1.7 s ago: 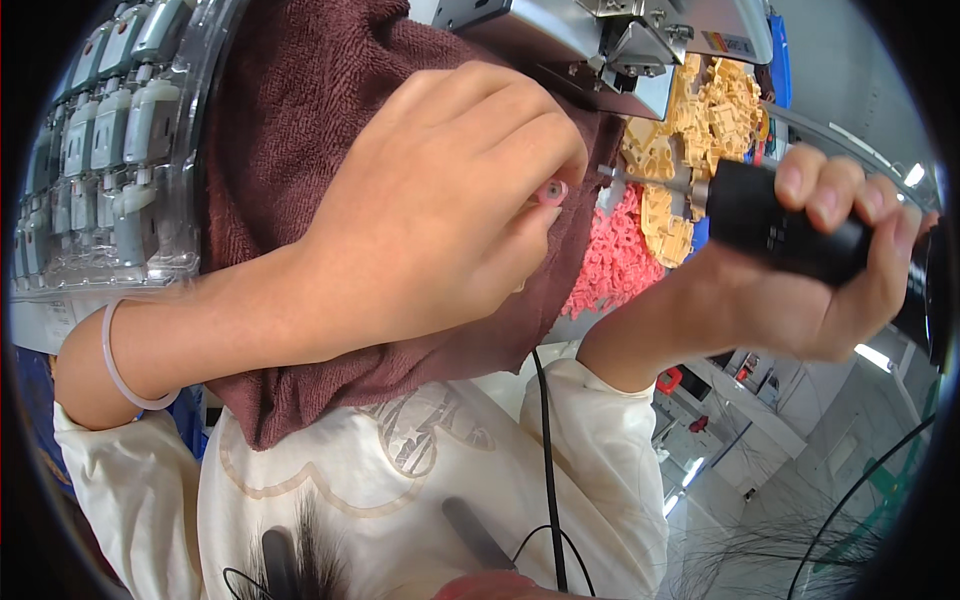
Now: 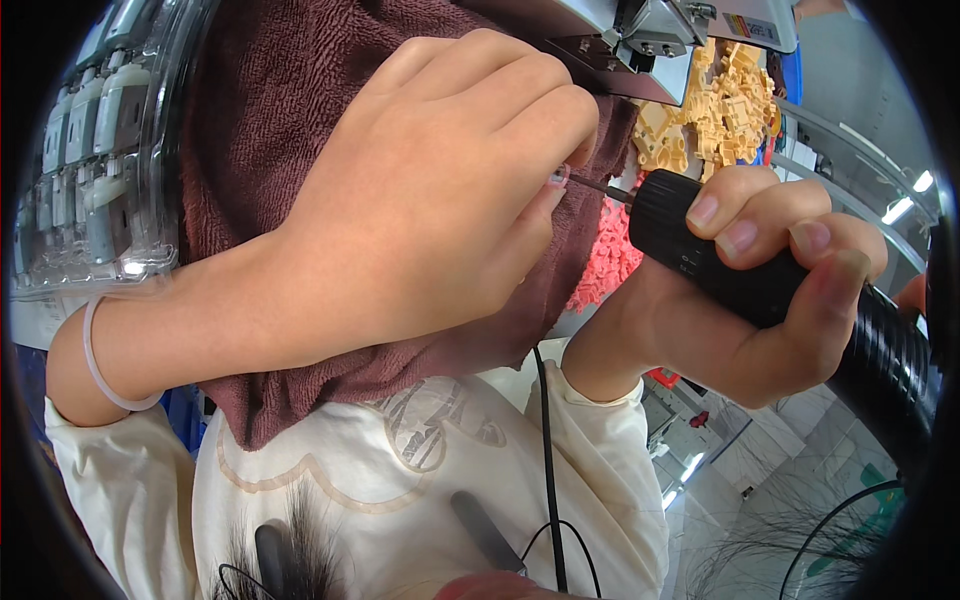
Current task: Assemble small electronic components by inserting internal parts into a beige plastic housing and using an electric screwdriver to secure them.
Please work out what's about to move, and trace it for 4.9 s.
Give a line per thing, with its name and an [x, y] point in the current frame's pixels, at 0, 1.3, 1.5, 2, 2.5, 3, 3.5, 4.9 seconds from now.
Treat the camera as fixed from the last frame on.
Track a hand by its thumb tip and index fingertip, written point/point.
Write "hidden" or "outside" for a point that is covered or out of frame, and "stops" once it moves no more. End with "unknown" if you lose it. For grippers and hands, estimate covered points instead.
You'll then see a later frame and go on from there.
black electric screwdriver: [780, 288] [836, 109] [835, 109] [863, 232] [818, 258] [811, 270] [816, 210] [823, 244]

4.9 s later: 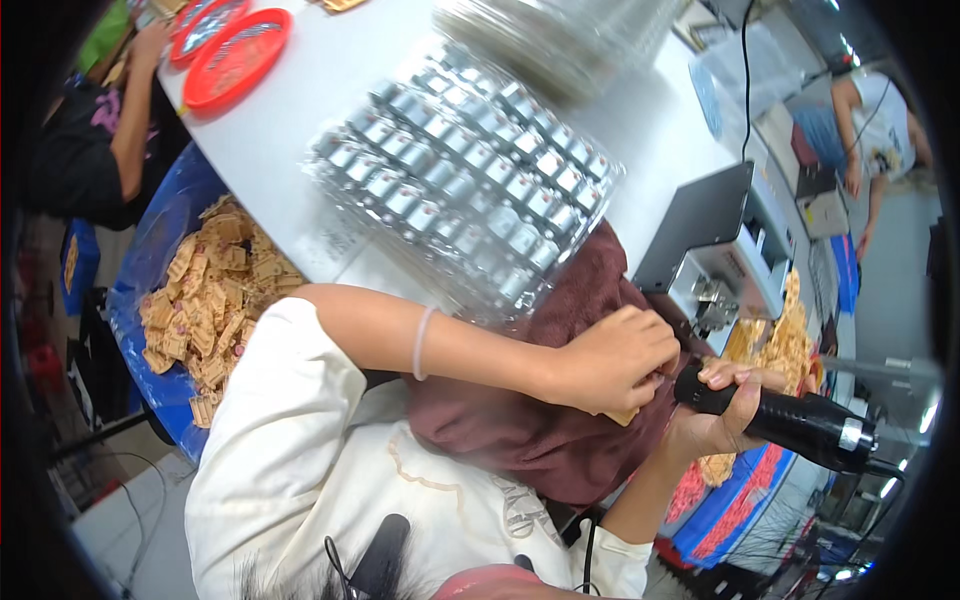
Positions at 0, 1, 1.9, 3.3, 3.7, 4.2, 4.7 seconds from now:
black electric screwdriver: [774, 417] [776, 472] [759, 457] [748, 470] [742, 478] [741, 471] [745, 469]
left hand: [652, 387]/[658, 364] [184, 304]/[170, 296] [238, 323]/[213, 302] [245, 259]/[236, 236] [257, 289]/[232, 258] [256, 284]/[227, 259] [249, 291]/[230, 262]
right hand: [757, 381]/[759, 375] [775, 457]/[803, 432] [767, 443]/[768, 426] [748, 456]/[769, 432] [747, 464]/[765, 442] [747, 457]/[763, 434] [752, 457]/[767, 432]

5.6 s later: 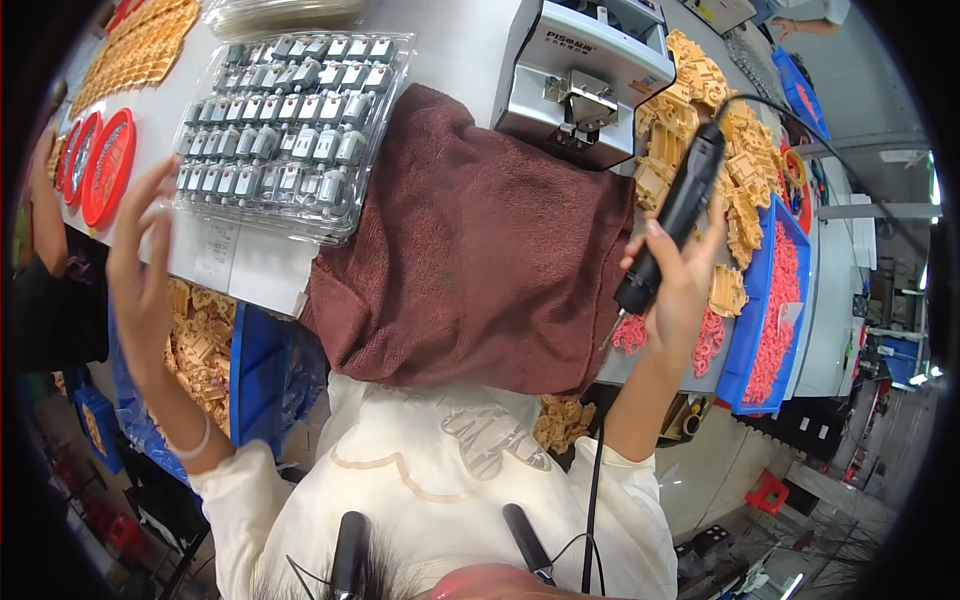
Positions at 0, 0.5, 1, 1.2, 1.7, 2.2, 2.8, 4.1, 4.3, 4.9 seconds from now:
black electric screwdriver: [674, 217] [605, 216] stops
beige plastic housing: hidden [654, 187] [654, 187] [686, 120] [544, 252] [501, 209] [529, 221] [511, 227] [521, 234] [508, 217]
small silver motor: hidden hidden [251, 155] [251, 155] [245, 214] [392, 242] [538, 183] [534, 203] [536, 202] [542, 198]
small pink plastic clip: hidden hidden hidden hidden hidden hidden hidden [650, 251] [656, 252] [674, 254]
left hand: [154, 225]/[163, 189] [232, 173]/[233, 136] [242, 175]/[244, 141] [243, 173]/[249, 135] [228, 221]/[238, 174] [429, 295]/[430, 226] [517, 201]/[516, 183] [501, 280]/[555, 178] [507, 289]/[563, 193] [535, 278]/[549, 175]
right hand: [648, 222]/[701, 184] [634, 206]/[645, 169] [681, 179]/[669, 131] [693, 161]/[691, 134] [569, 215]/[543, 210] [575, 228]/[563, 208] [626, 287]/[626, 264] [653, 260]/[657, 254] [649, 265]/[660, 263] [675, 250]/[679, 251]

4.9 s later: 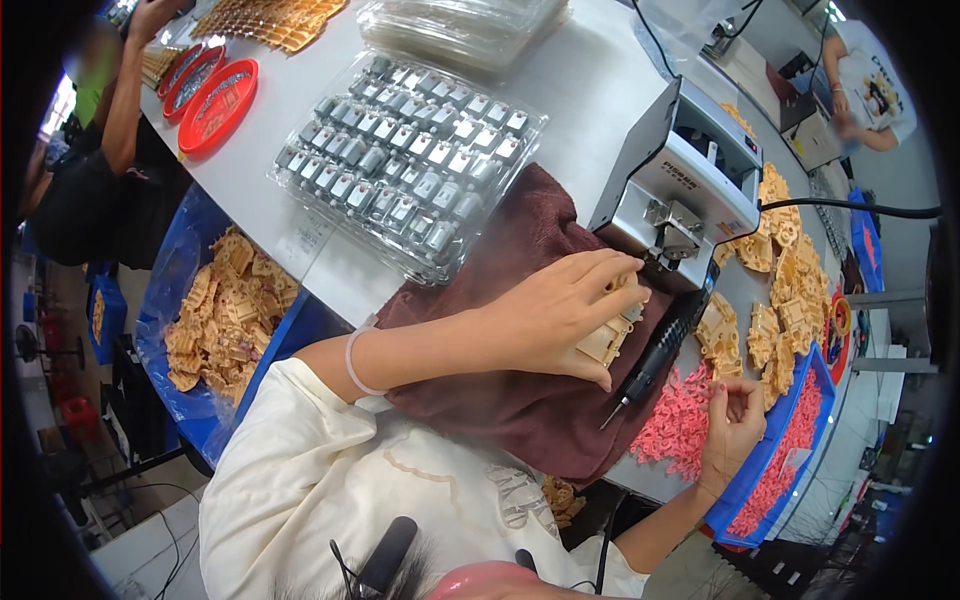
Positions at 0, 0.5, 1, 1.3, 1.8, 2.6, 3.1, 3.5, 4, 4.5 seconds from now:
black electric screwdriver: [662, 351] [662, 351] [662, 351] [662, 351] [662, 351] [735, 341] [823, 249] [781, 247] [765, 248] [763, 241]
beige plastic housing: [609, 327] [615, 331] [614, 338] [616, 343] [604, 337] [605, 352] [621, 365] hidden hidden hidden
small pink plastic clip: [714, 387] [642, 317] [642, 315] [640, 315] [629, 305] [635, 315] [652, 322] [657, 340] hidden hidden
left hand: [599, 376]/[641, 296] [609, 381]/[645, 274] [614, 382]/[643, 281] [616, 374]/[647, 285] [603, 365]/[640, 275] [631, 321]/[641, 304] [643, 325]/[653, 303] [644, 344]/[656, 320] stops
right hand: [716, 383]/[719, 385] [648, 323]/[648, 310] [650, 328]/[647, 302] [641, 324]/[650, 310] [629, 316]/[642, 304] [715, 366]/[769, 335] [840, 236]/[838, 224] [794, 217]/[791, 202] [776, 216]/[765, 196] [779, 222]/[771, 208]

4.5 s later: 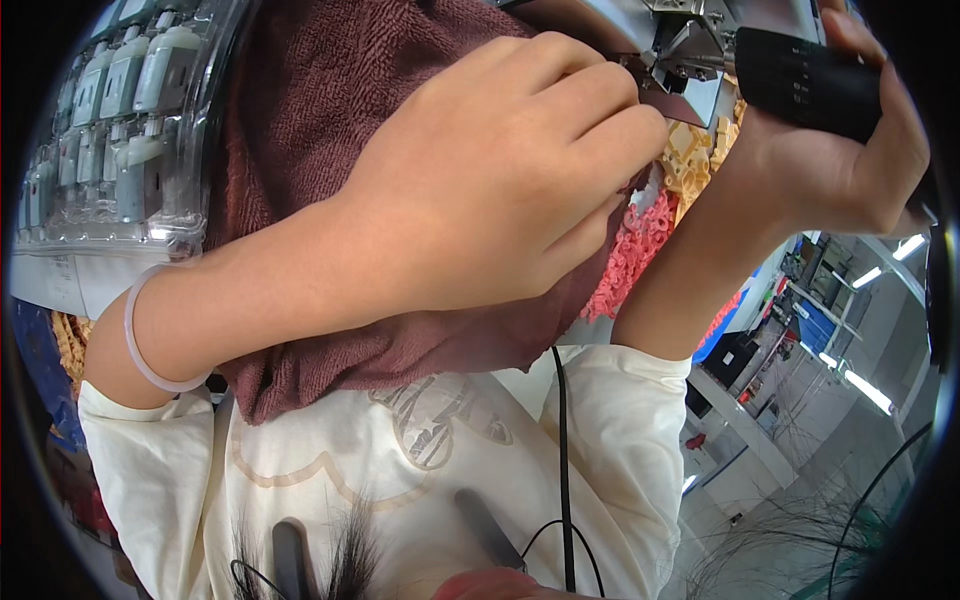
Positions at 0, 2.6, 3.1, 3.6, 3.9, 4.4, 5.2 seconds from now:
black electric screwdriver: [847, 99] [803, 272] [796, 288] [824, 238] [869, 126] [854, 100] [850, 118]

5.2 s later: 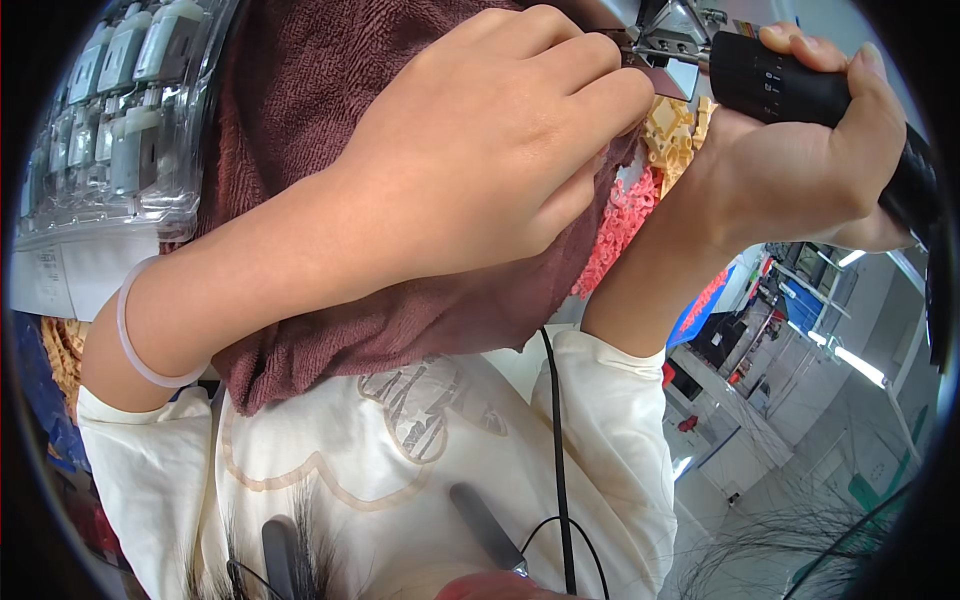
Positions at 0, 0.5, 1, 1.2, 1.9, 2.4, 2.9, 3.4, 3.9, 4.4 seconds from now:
black electric screwdriver: [833, 105] [842, 235] [824, 216] [820, 218] [803, 218] [793, 218] [808, 134] [789, 328] [657, 142] [573, 86]
beige plastic housing: hidden hidden hidden hidden hidden hidden [525, 146] [133, 469] hidden hidden
small pink plastic clip: hidden [617, 153] [612, 150] [611, 152] hidden hidden [566, 92] [95, 415] hidden hidden
left hand: [577, 147]/[615, 121] [578, 167]/[606, 122] [572, 163]/[594, 117] [573, 160]/[590, 113] [561, 156]/[572, 107] [573, 146]/[578, 98] [555, 137]/[585, 58] [195, 471]/[85, 365] unknown
right hand: [866, 85]/[841, 59] [899, 289]/[886, 247] [898, 239]/[877, 187] [890, 238]/[871, 185] [883, 271]/[871, 199] [860, 222]/[887, 171] [820, 87]/[898, 121] [798, 331]/[839, 308] [664, 162]/[711, 131] [712, 144]/[731, 127]

